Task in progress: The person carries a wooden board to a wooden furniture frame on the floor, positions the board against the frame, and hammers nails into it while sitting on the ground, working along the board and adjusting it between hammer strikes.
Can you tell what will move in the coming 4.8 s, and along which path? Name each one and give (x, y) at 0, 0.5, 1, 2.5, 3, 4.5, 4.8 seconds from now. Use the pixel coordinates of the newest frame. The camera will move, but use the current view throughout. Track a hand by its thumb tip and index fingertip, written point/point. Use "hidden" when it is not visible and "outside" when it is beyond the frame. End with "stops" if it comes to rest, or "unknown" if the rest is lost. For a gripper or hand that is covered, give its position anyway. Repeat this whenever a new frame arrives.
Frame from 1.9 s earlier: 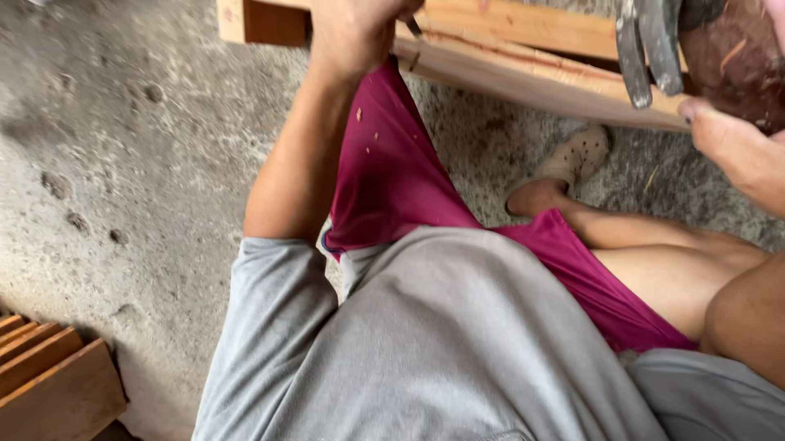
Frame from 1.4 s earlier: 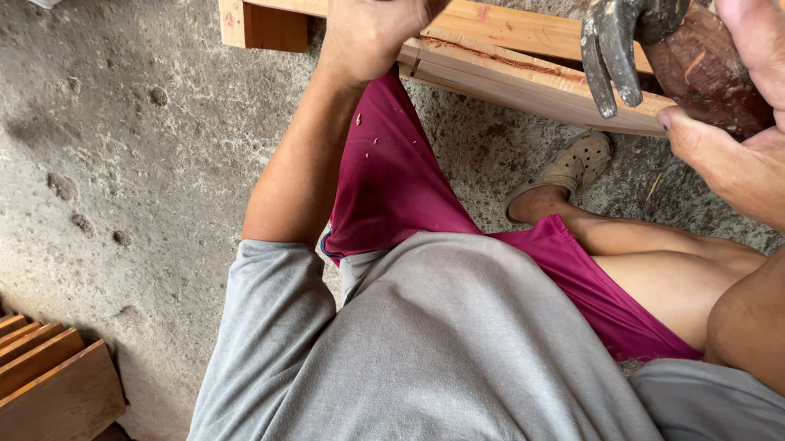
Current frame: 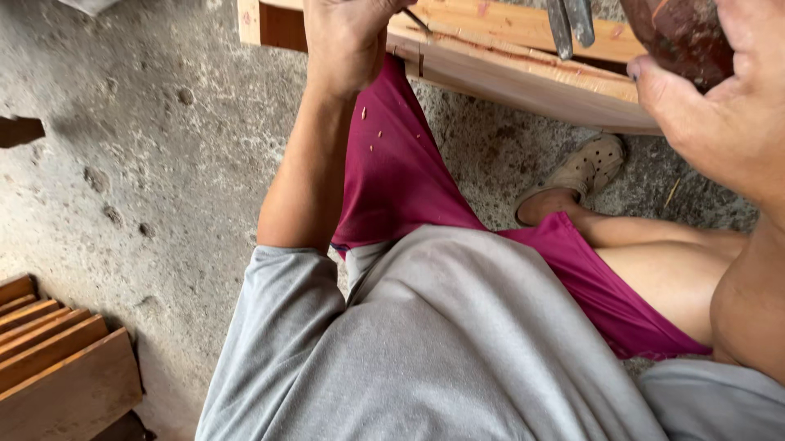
claw hammer with wooden handle: (669, 31) outside (717, 6) (591, 21) (663, 18) (621, 3) (639, 10)
wooden-handled chisel: hidden outside hidden hidden outside (395, 67) (328, 7)
right hand: (640, 66)/(664, 22) (660, 23)/(658, 36) (655, 40)/(664, 40) (654, 43)/outside (638, 40)/outside (663, 12)/outside (657, 27)/outside

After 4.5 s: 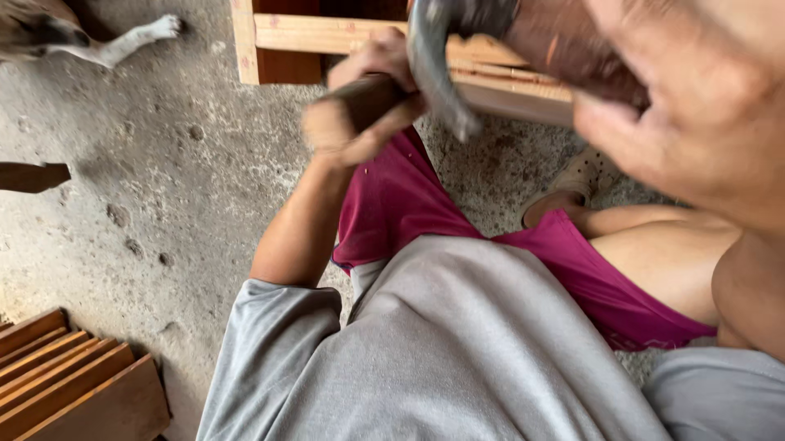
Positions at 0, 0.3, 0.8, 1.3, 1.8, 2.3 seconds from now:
claw hammer with wooden handle: (546, 37) (570, 38) (697, 28) (646, 31) (578, 34) outside
wooden-handled chisel: (368, 100) (301, 56) (400, 34) (407, 36) (414, 39) (364, 30)
left hand: (430, 96)/(406, 80) (384, 69)/(350, 51) (426, 16)/(431, 15) (463, 20)/(460, 22) (451, 55)/(453, 47) (378, 60)/(388, 30)
right hand: (585, 41)/(575, 11) (590, 51)/(581, 17) (657, 77)/(644, 55) (639, 69)/(634, 41) (596, 77)/(589, 43) (679, 61)/(671, 43)

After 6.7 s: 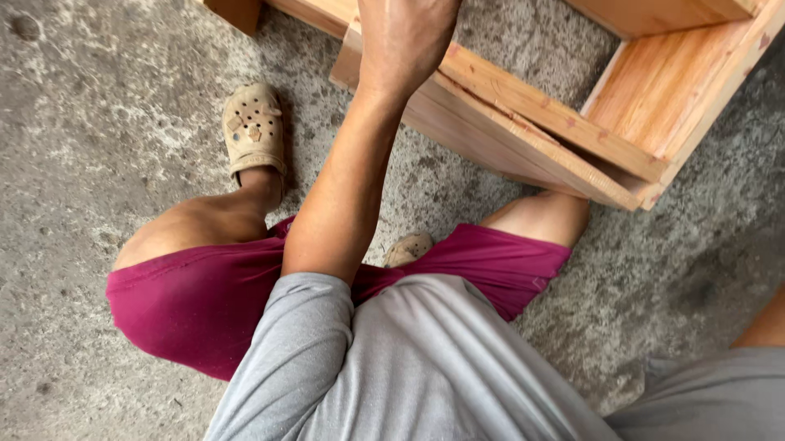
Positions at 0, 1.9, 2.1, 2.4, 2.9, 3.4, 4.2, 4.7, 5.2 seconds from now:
claw hammer with wooden handle: hidden (705, 91) (704, 161) (700, 45) (568, 139) (494, 145) (497, 149) (495, 148) (555, 123)
wooden-handled chisel: hidden hidden hidden (472, 8) (454, 20) (399, 12) (417, 37) (422, 39) (463, 38)
right hand: (673, 27)/outside (665, 115)/(669, 103) (672, 99)/(681, 82) (654, 90)/(676, 68) (568, 165)/(611, 96) (496, 182)/(521, 121) (499, 182)/(525, 123) (495, 181)/(523, 123) (550, 153)/(584, 88)

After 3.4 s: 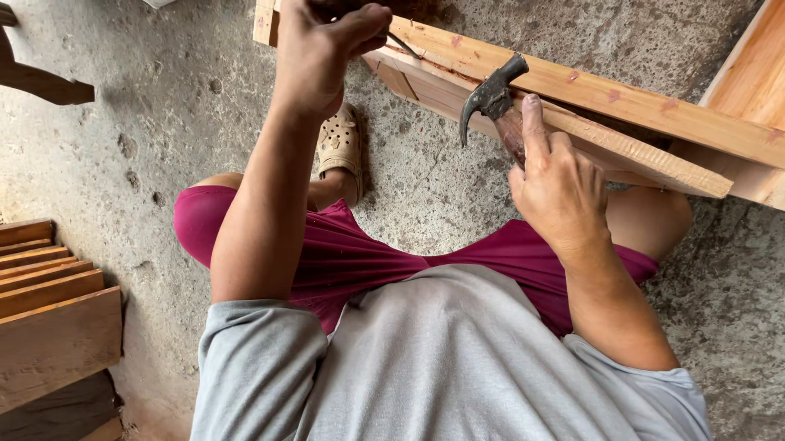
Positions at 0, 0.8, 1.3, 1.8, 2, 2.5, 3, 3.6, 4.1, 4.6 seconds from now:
claw hammer with wooden handle: (510, 127) (514, 131) (515, 132) (559, 92) (668, 39) (582, 9) (622, 22) (661, 34) (693, 43) (718, 37)
wooden-handled chisel: (356, 15) (363, 31) (380, 33) (430, 23) (429, 20) (439, 16) (382, 50) (321, 31) hidden hidden
left hand: (378, 13)/(372, 20) (382, 33)/(385, 41) (401, 31)/(397, 45) (447, 28)/(432, 39) (449, 30)/(437, 34) (462, 30)/(448, 14) (419, 68)/(402, 76) (372, 25)/(373, 42) unknown
right hand: (522, 169)/(535, 98) (524, 168)/(539, 98) (523, 168)/(542, 100) (560, 126)/(585, 45) (617, 81)/outside (598, 43)/(602, 26) (661, 65)/(665, 82) (623, 55)/(636, 62) (642, 69)/(638, 82) (655, 72)/(649, 79)

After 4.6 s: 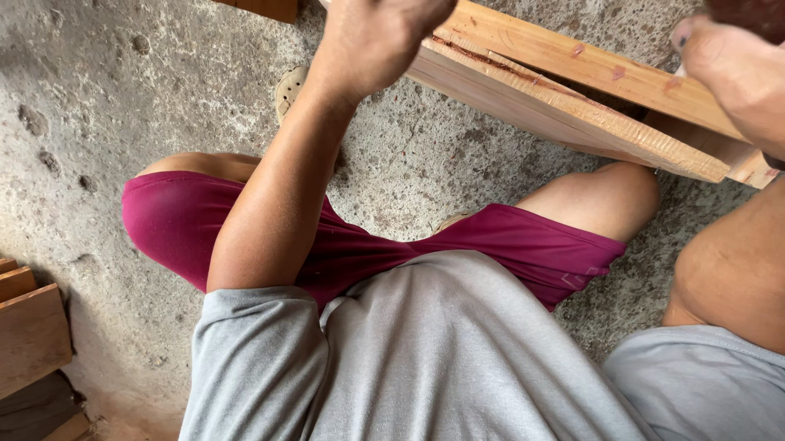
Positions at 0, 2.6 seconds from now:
right hand: (676, 52)/(664, 57) (659, 57)/(685, 17)

